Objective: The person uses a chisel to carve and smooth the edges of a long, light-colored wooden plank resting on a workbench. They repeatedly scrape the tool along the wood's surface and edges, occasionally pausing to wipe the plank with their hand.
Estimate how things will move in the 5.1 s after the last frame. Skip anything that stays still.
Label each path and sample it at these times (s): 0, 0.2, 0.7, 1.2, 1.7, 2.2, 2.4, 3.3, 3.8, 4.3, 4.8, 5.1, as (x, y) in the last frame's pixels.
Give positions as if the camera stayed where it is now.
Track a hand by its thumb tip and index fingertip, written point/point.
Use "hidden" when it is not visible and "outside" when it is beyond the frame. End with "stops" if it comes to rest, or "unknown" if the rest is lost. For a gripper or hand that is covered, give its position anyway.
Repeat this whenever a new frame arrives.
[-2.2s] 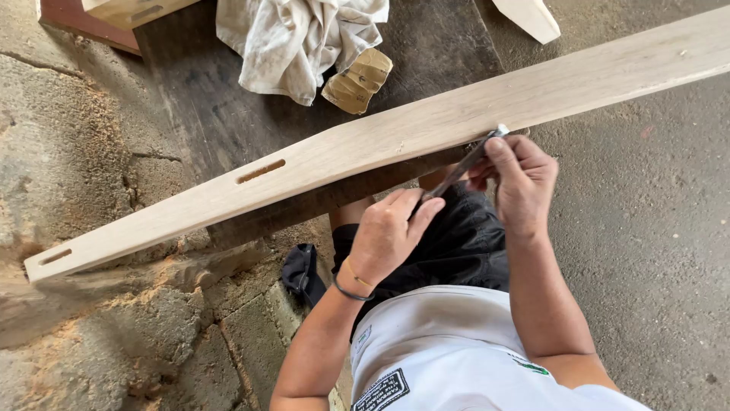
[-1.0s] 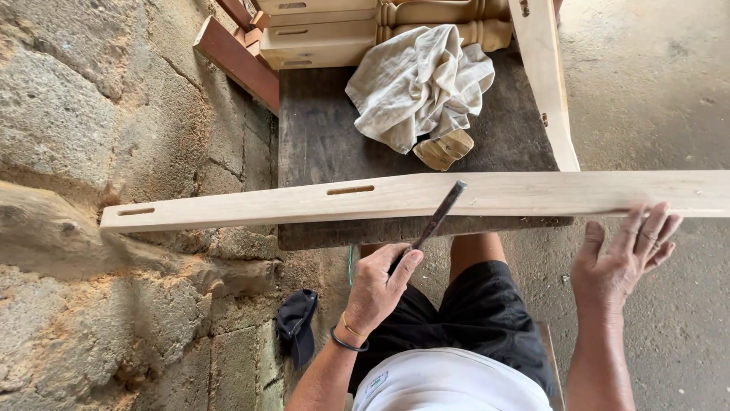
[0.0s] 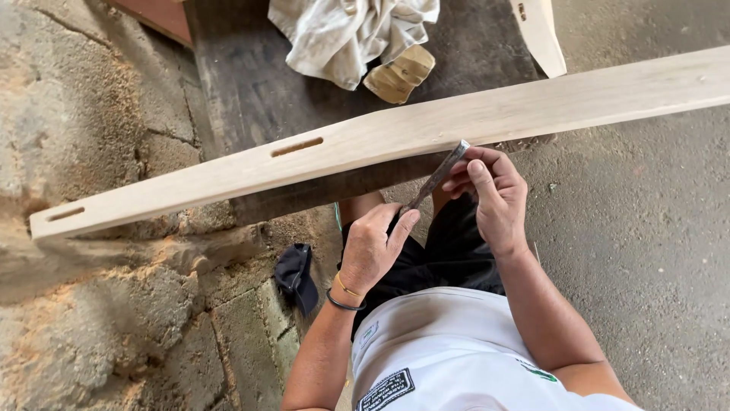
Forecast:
chisel with dark handle: (423, 193) (443, 186) (457, 180) (462, 176) (469, 177) (387, 171) (257, 168) (231, 157) (200, 202) (208, 220) (433, 178) (493, 163)
long light wooden plank with two slots: (399, 131) (399, 131) (399, 131) (399, 131) (399, 131) (399, 131) (399, 131) (414, 101) (393, 124) (386, 131) stops
left hand: (415, 214)/(408, 209) (433, 209)/(423, 204) (446, 205)/(434, 198) (449, 202)/(434, 196) (462, 196)/(446, 194) (380, 197)/(380, 200) (260, 190)/(271, 199) (234, 180)/(230, 181) (208, 217)/(221, 223) (218, 246)/(242, 242) (387, 195)/(373, 170) (405, 143)/(387, 132)
right hand: (477, 162)/(466, 154) (489, 156)/(483, 153) (494, 147)/(489, 155) (500, 145)/(492, 154) (509, 143)/(504, 151) (461, 176)/(501, 128) (468, 158)/(480, 125) unknown

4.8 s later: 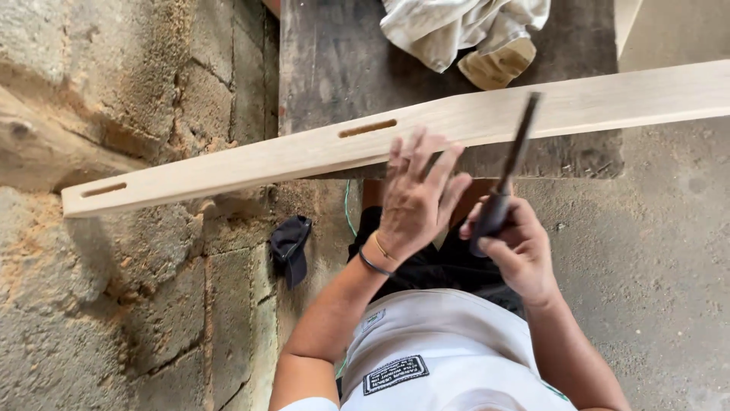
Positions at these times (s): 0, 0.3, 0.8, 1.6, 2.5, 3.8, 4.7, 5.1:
chisel with dark handle: (506, 175) (573, 175) (551, 181) (453, 195) (422, 189) (435, 184) stops
left hand: (468, 178)/(461, 149) (488, 134)/(474, 117) (496, 150)/(501, 136) (439, 229)/(434, 209) (411, 215)/(402, 207) (422, 207)/(416, 193) stops
right hand: (479, 239)/(485, 202) (530, 236)/(537, 201) (542, 202)/(535, 173) (504, 162)/(500, 159) (472, 149)/(466, 160) (489, 143)/(480, 152) stops

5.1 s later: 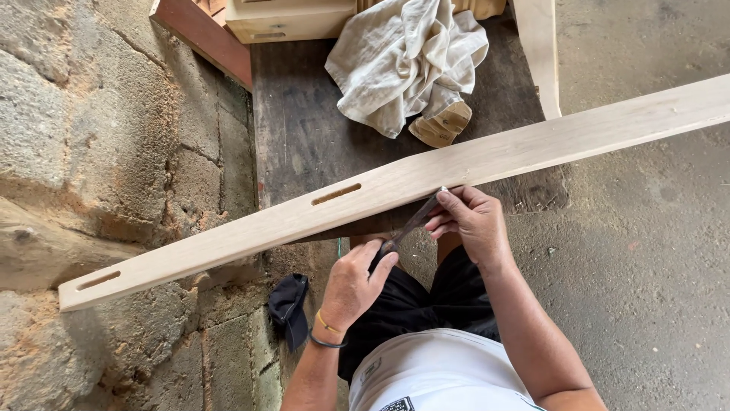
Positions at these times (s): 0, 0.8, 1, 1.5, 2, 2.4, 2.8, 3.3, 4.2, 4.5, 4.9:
chisel with dark handle: (401, 234) (398, 234) (398, 234) (407, 229) (426, 224) (442, 222) (468, 215) (471, 213) (478, 211) (486, 209) (416, 202)
left hand: (394, 256)/(386, 241) (390, 256)/(381, 242) (390, 256)/(382, 241) (401, 252)/(391, 236) (416, 247)/(406, 230) (436, 242)/(425, 227) (462, 235)/(450, 222) (466, 232)/(454, 223) (473, 231)/(459, 225) (483, 226)/(470, 221) (409, 228)/(405, 235)
right hand: (441, 193)/(436, 201) (436, 196)/(433, 203) (435, 196)/(433, 203) (446, 192)/(443, 200) (464, 188)/(459, 196) (487, 185)/(481, 191) (513, 177)/(507, 182) (518, 176)/(511, 181) (522, 173)/(515, 179) (539, 170)/(536, 179) (440, 210)/(485, 167)

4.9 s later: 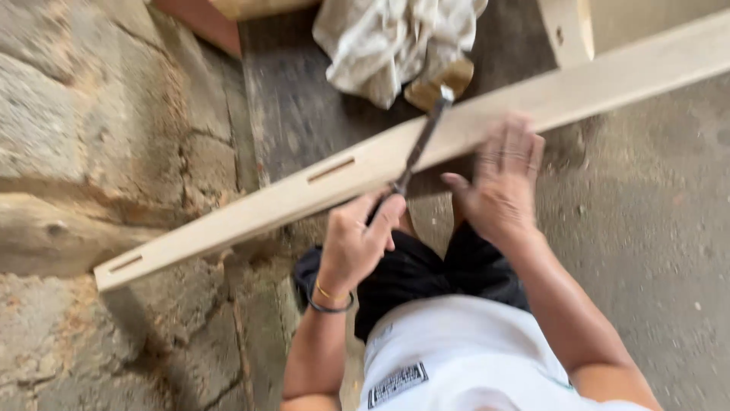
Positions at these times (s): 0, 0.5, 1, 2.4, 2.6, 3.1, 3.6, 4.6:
chisel with dark handle: (407, 174) (378, 172) (583, 172) (617, 126) (612, 126) (598, 128) (609, 125) (607, 122)
left hand: (399, 202)/(399, 208) (375, 201)/(381, 198) (541, 197)/(536, 187) (560, 118)/(564, 129) (556, 119)/(558, 133) (543, 125)/(556, 132) (553, 120)/(559, 132) (552, 119)/(565, 129)
right hand: (442, 178)/(488, 128) (429, 194)/(436, 160) (585, 166)/(570, 161) (630, 131)/(650, 146) (628, 133)/(638, 142) (615, 134)/(624, 142) (623, 132)/(630, 139) (623, 127)/(640, 139)

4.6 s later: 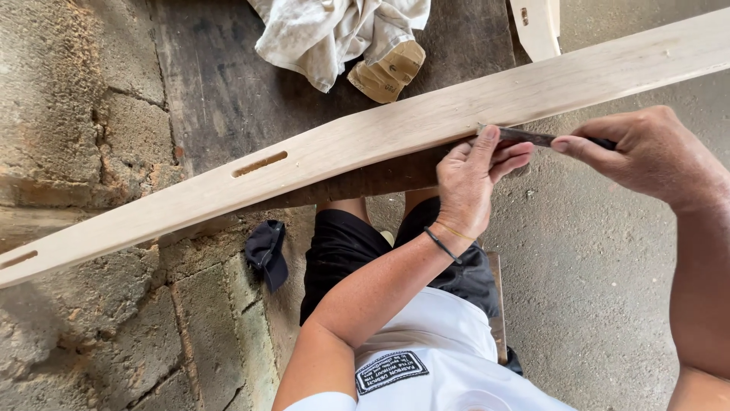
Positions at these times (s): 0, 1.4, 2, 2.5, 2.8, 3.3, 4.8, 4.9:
chisel with dark handle: (545, 139) (605, 150) (547, 166) (477, 182) (449, 202) (451, 200) (341, 222) (355, 221)
left hand: (492, 130)/(504, 142) (470, 198)/(467, 138) (308, 226)/(249, 196) (317, 222)/(274, 196) (267, 217)/(213, 202) (378, 209)/(351, 162) (171, 247)/(114, 243) (220, 234)/(179, 218)
right hand: (560, 146)/(574, 159) (613, 144)/(590, 157) (543, 176)/(532, 168) (472, 206)/(468, 177) (448, 226)/(443, 201) (444, 226)/(439, 194) (342, 250)/(338, 219) (355, 249)/(350, 218)

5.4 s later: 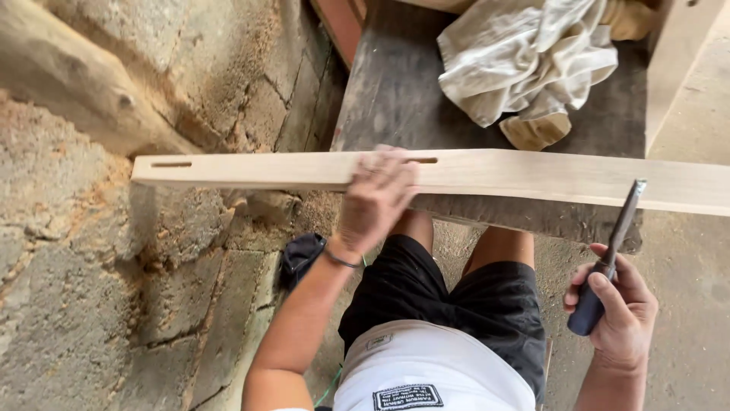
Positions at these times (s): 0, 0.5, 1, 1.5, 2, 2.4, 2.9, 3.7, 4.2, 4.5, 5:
chisel with dark handle: (609, 256) (613, 272) (594, 257) (664, 296) (667, 295) (657, 288) (617, 289) (637, 283) (647, 284) (616, 276) (550, 255)
long light wooden plank with two slots: (497, 172) (501, 177) (500, 174) (546, 162) (541, 140) (527, 134) (535, 164) (536, 214) (532, 205) (532, 196) (495, 193)
tan piece of sandpaper: (535, 130) (535, 130) (535, 130) (535, 130) (535, 130) (535, 130) (535, 130) (535, 178) (539, 172) stops
left hand: (420, 193)/(416, 171) (367, 194)/(374, 159) (434, 196)/(429, 156) (495, 179)/(491, 141) (487, 137)/(468, 136) (460, 152)/(461, 135) (483, 176)/(480, 167) (477, 213)/(484, 192) (476, 213)/(480, 184) (483, 202)/(484, 168) (511, 216)/(514, 218)
right hand: (593, 280)/(593, 252) (600, 287)/(602, 261) (577, 281)/(580, 256) (642, 316)/(644, 288) (645, 314)/(646, 287) (635, 308)/(637, 280) (611, 295)/(613, 262) (622, 295)/(624, 264) (632, 294)/(630, 265) (617, 298)/(607, 272) (561, 282)/(546, 248)

